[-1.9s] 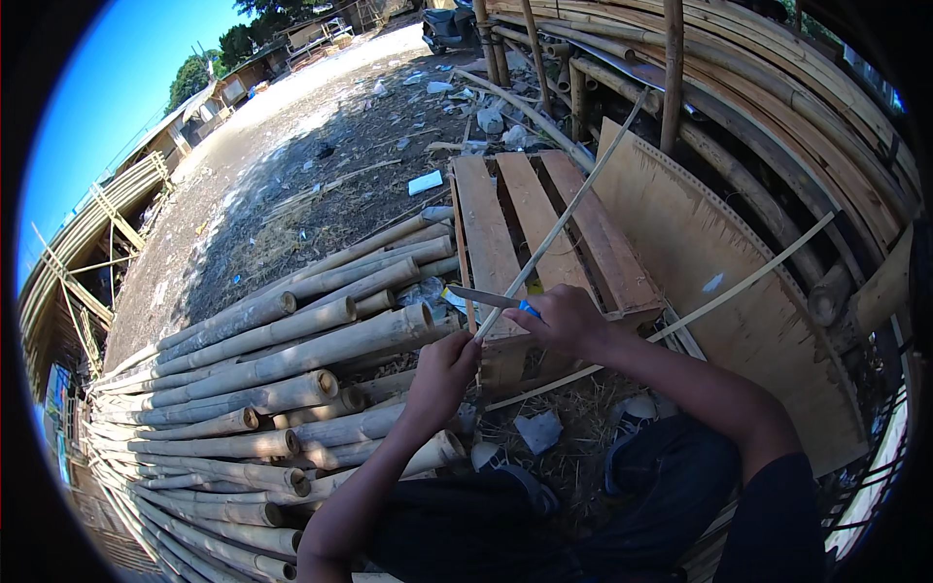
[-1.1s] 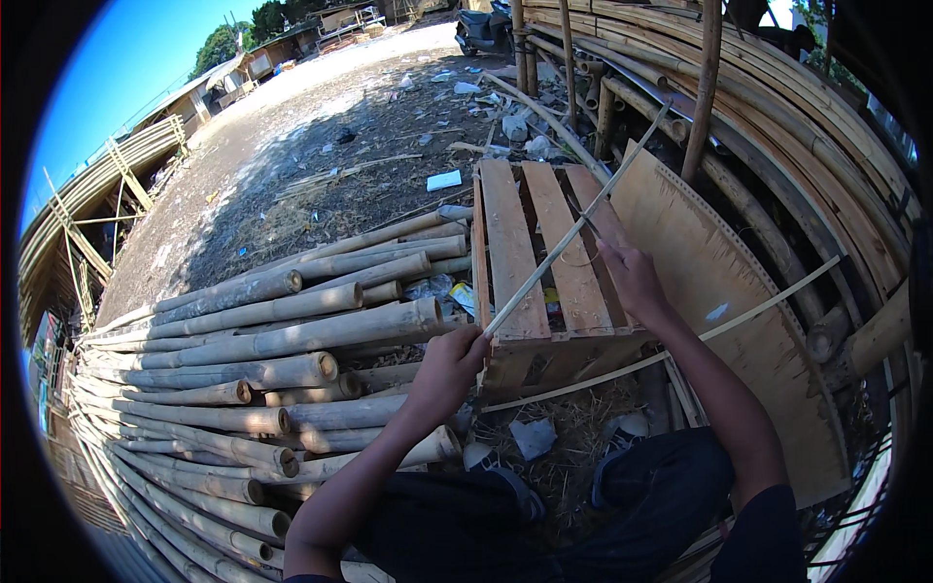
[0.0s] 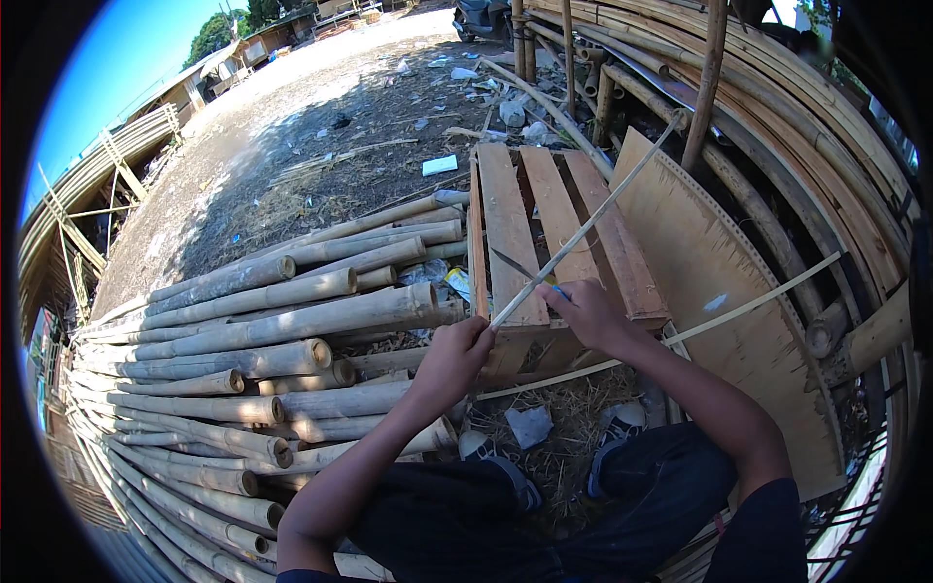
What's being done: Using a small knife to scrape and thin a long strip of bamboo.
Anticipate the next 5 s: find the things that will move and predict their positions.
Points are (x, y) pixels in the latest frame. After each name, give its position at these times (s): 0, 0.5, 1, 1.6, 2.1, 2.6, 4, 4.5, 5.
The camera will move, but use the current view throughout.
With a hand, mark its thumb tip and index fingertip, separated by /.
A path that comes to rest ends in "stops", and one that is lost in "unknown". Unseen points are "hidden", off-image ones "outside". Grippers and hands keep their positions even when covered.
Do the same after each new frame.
thin bamboo strip: (586, 227) (598, 238) (580, 187) (567, 207) (585, 215) (590, 218) (566, 196) (575, 188) (579, 206)
small blue-handled knife: (534, 277) (630, 204) (551, 244) (559, 218) (564, 237) (581, 233) (570, 207) (536, 250) (543, 237)
left hand: (494, 326)/(485, 342) (500, 330)/(493, 347) (485, 308)/(478, 324) (478, 321)/(474, 340) (489, 323)/(482, 339) (493, 322)/(486, 340) (473, 318)/(468, 339) (478, 315)/(467, 326) (485, 316)/(474, 328)
right hand: (546, 283)/(573, 312) (629, 217)/(641, 252) (554, 257)/(578, 277) (562, 231)/(589, 260) (567, 249)/(590, 274) (588, 239)/(606, 273) (566, 224)/(588, 261) (544, 259)/(573, 281) (544, 256)/(571, 274)

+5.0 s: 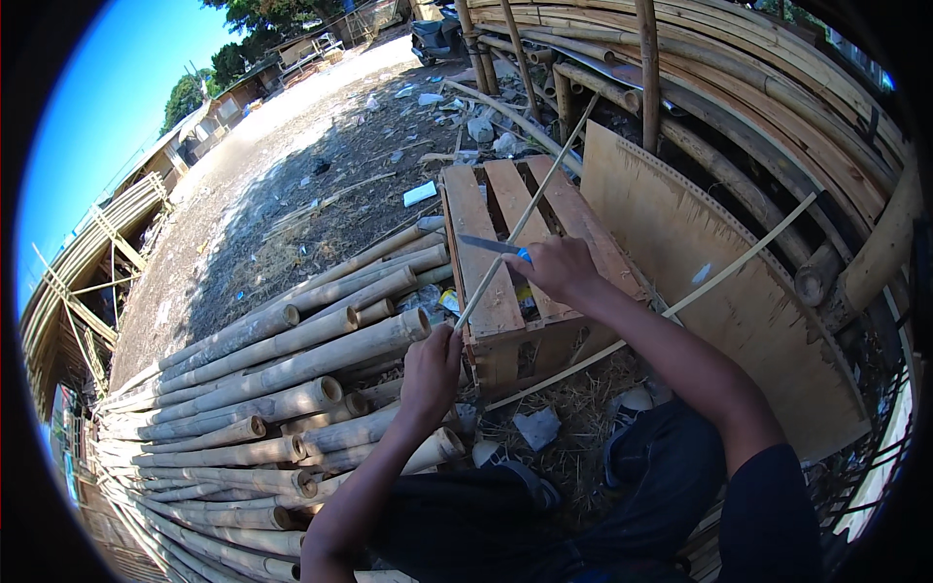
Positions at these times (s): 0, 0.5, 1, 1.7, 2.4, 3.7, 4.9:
thin bamboo strip: (528, 213) (541, 192) (565, 186) (547, 165) (535, 178) (556, 242) (548, 221)
small blue-handled knife: (503, 248) (570, 212) (562, 215) (513, 262) (523, 262) (484, 305) (486, 300)
left hand: (458, 332)/(452, 344) (463, 327)/(455, 339) (488, 337)/(476, 333) (470, 327)/(478, 334) (467, 331)/(470, 336) (477, 347)/(474, 352) (469, 334)/(473, 345)
right hand: (505, 266)/(538, 277) (539, 232)/(565, 255) (520, 257)/(555, 261) (499, 299)/(526, 300) (503, 290)/(514, 282) (511, 320)/(511, 306) (490, 315)/(515, 329)

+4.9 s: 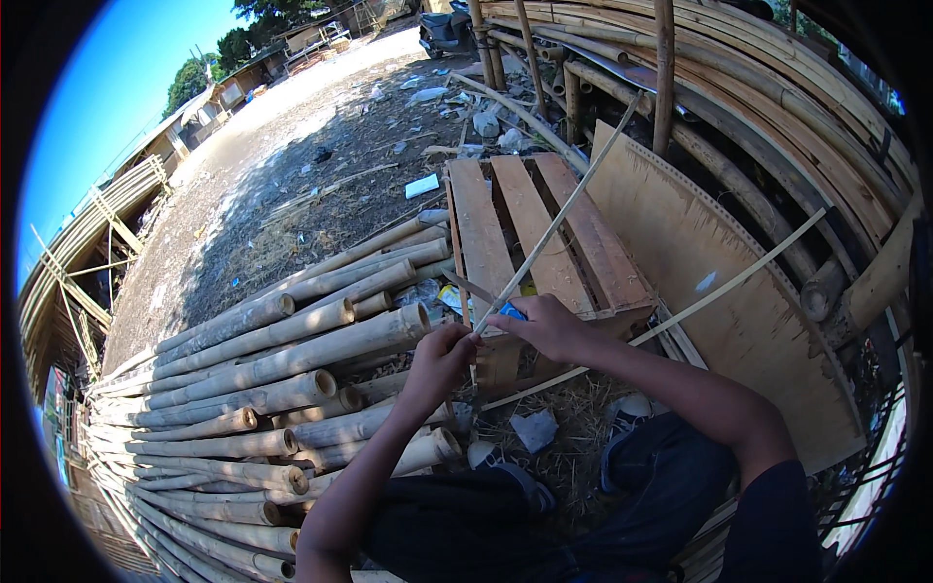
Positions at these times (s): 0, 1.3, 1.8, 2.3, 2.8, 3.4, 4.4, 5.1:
thin bamboo strip: (558, 220) (525, 226) (523, 213) (528, 231) (537, 232) (531, 230) (529, 229) (562, 176)
small blue-handled knife: (491, 299) (512, 256) (609, 221) (605, 234) (672, 201) (631, 164) (537, 235) (499, 274)
left hand: (473, 334)/(476, 345) (460, 332)/(461, 345) (450, 323)/(454, 338) (457, 323)/(462, 336) (467, 332)/(474, 343) (465, 327)/(474, 339) (460, 333)/(466, 346) (485, 303)/(485, 312)
right hand: (495, 315)/(520, 330) (531, 256)/(556, 271) (594, 243)/(608, 242) (597, 246)/(618, 255) (650, 226)/(665, 232) (615, 209)/(630, 199) (544, 260)/(559, 280) (508, 294)/(539, 304)

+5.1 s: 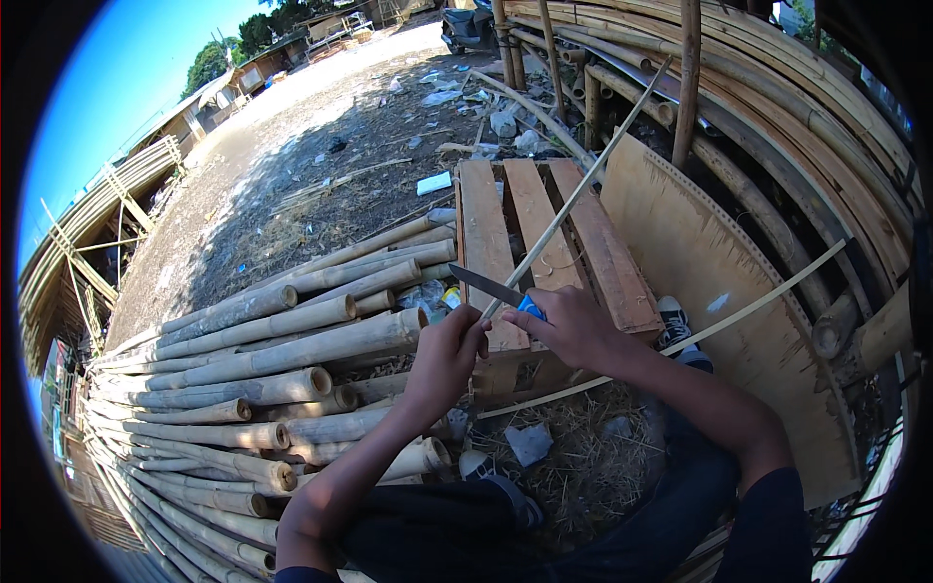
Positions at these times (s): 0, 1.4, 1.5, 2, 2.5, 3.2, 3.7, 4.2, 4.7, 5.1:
thin bamboo strip: (576, 194) (557, 201) (556, 204) (561, 225) (561, 224) (544, 232) (553, 254) (550, 229) (531, 218) (507, 177)
small blue-handled knife: (503, 293) (467, 330) (467, 331) (511, 282) (476, 324) (495, 307) (575, 245) (487, 307) (504, 265) (591, 222)
left hand: (485, 322)/(486, 331) (467, 341)/(465, 351) (467, 342)/(464, 352) (468, 349)/(467, 356) (467, 349)/(471, 357) (460, 344)/(463, 352) (473, 354)/(472, 364) (472, 338)/(471, 347) (461, 334)/(463, 344) (442, 322)/(449, 332)
right hand: (510, 316)/(542, 326) (474, 346)/(505, 344) (480, 341)/(513, 339) (518, 293)/(543, 314) (484, 342)/(506, 353) (503, 318)/(523, 339) (573, 261)/(585, 289) (496, 322)/(523, 329) (521, 269)/(544, 283) (591, 230)/(598, 258)

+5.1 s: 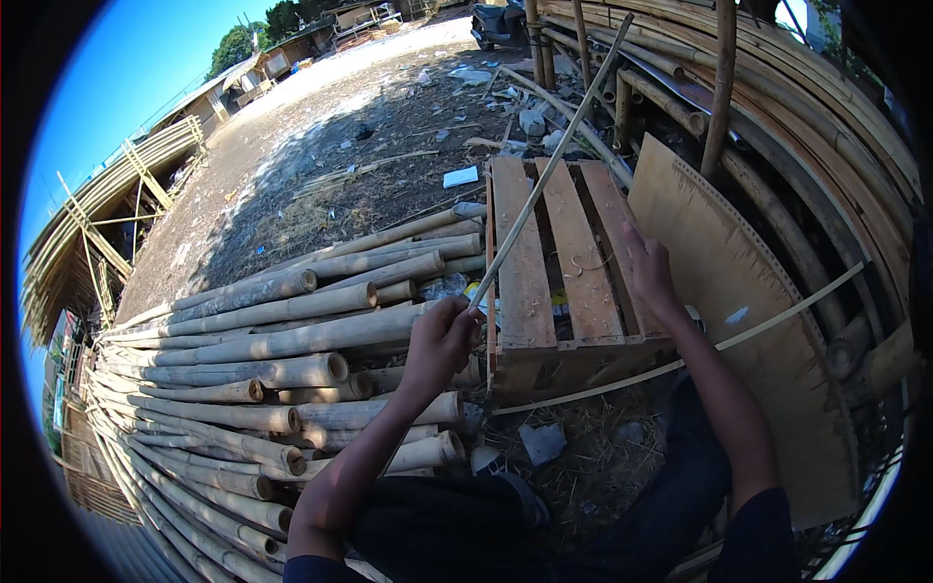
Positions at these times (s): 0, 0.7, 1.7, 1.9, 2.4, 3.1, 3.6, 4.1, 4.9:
thin bamboo strip: (550, 169) (573, 206) (587, 206) (592, 196) (548, 180) (595, 212) (563, 161) (583, 166) (526, 156)
small blue-handled knife: (625, 222) (515, 280) (510, 295) (511, 289) (673, 217) (508, 293) (655, 216) (489, 288) (520, 263)
left hand: (474, 311)/(480, 322) (483, 322)/(490, 339) (499, 310)/(504, 326) (501, 307)/(506, 322) (464, 302)/(470, 318) (502, 319)/(499, 328) (469, 306)/(475, 322) (485, 309)/(482, 313) (455, 304)/(454, 317)
right hand: (626, 229)/(630, 258) (524, 299)/(550, 309) (521, 310)/(553, 300) (519, 310)/(552, 300) (674, 231)/(670, 251) (518, 314)/(541, 319) (663, 232)/(660, 258) (494, 309)/(514, 326) (533, 279)/(554, 293)

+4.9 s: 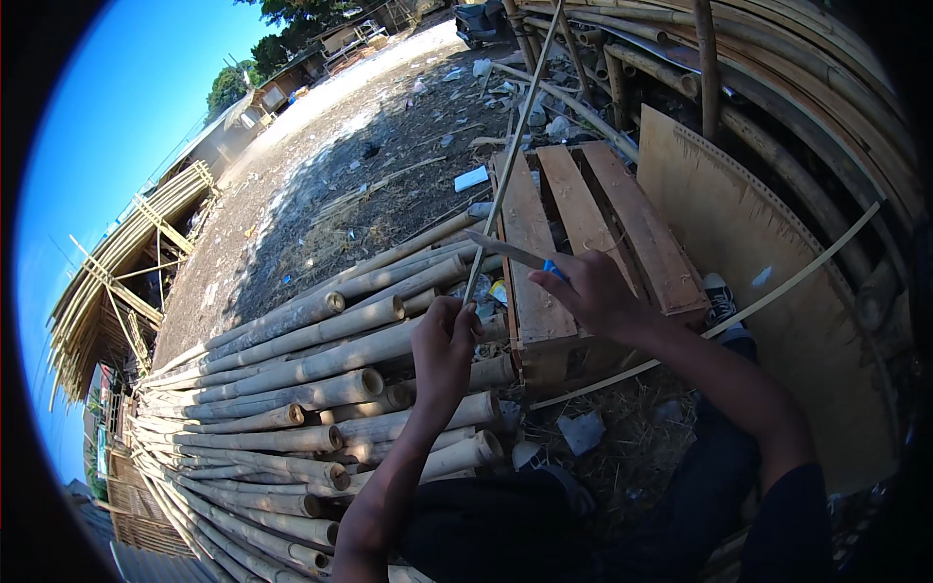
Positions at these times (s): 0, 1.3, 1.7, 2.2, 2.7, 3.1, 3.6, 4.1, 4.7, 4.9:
thin bamboo strip: (513, 152) (578, 190) (564, 204) (588, 200) (563, 195) (559, 191) (582, 199) (569, 212) (594, 184) (617, 168)
small blue-handled knife: (525, 258) (534, 274) (573, 217) (508, 309) (501, 302) (585, 232) (513, 308) (568, 225) (543, 296) (538, 324)
left hand: (468, 307)/(469, 319) (503, 325)/(514, 328) (497, 329)/(504, 340) (512, 327)/(516, 339) (492, 319)/(500, 332) (489, 322)/(496, 330) (507, 330)/(504, 335) (502, 336)/(501, 340) (507, 340)/(512, 344) (508, 346)/(509, 341)
right hand: (538, 272)/(565, 283) (541, 300)/(566, 314) (568, 253)/(594, 270) (520, 326)/(553, 316) (517, 316)/(553, 307) (588, 256)/(612, 266) (523, 323)/(548, 336) (581, 239)/(603, 260) (559, 301)/(587, 318) (546, 343)/(573, 331)

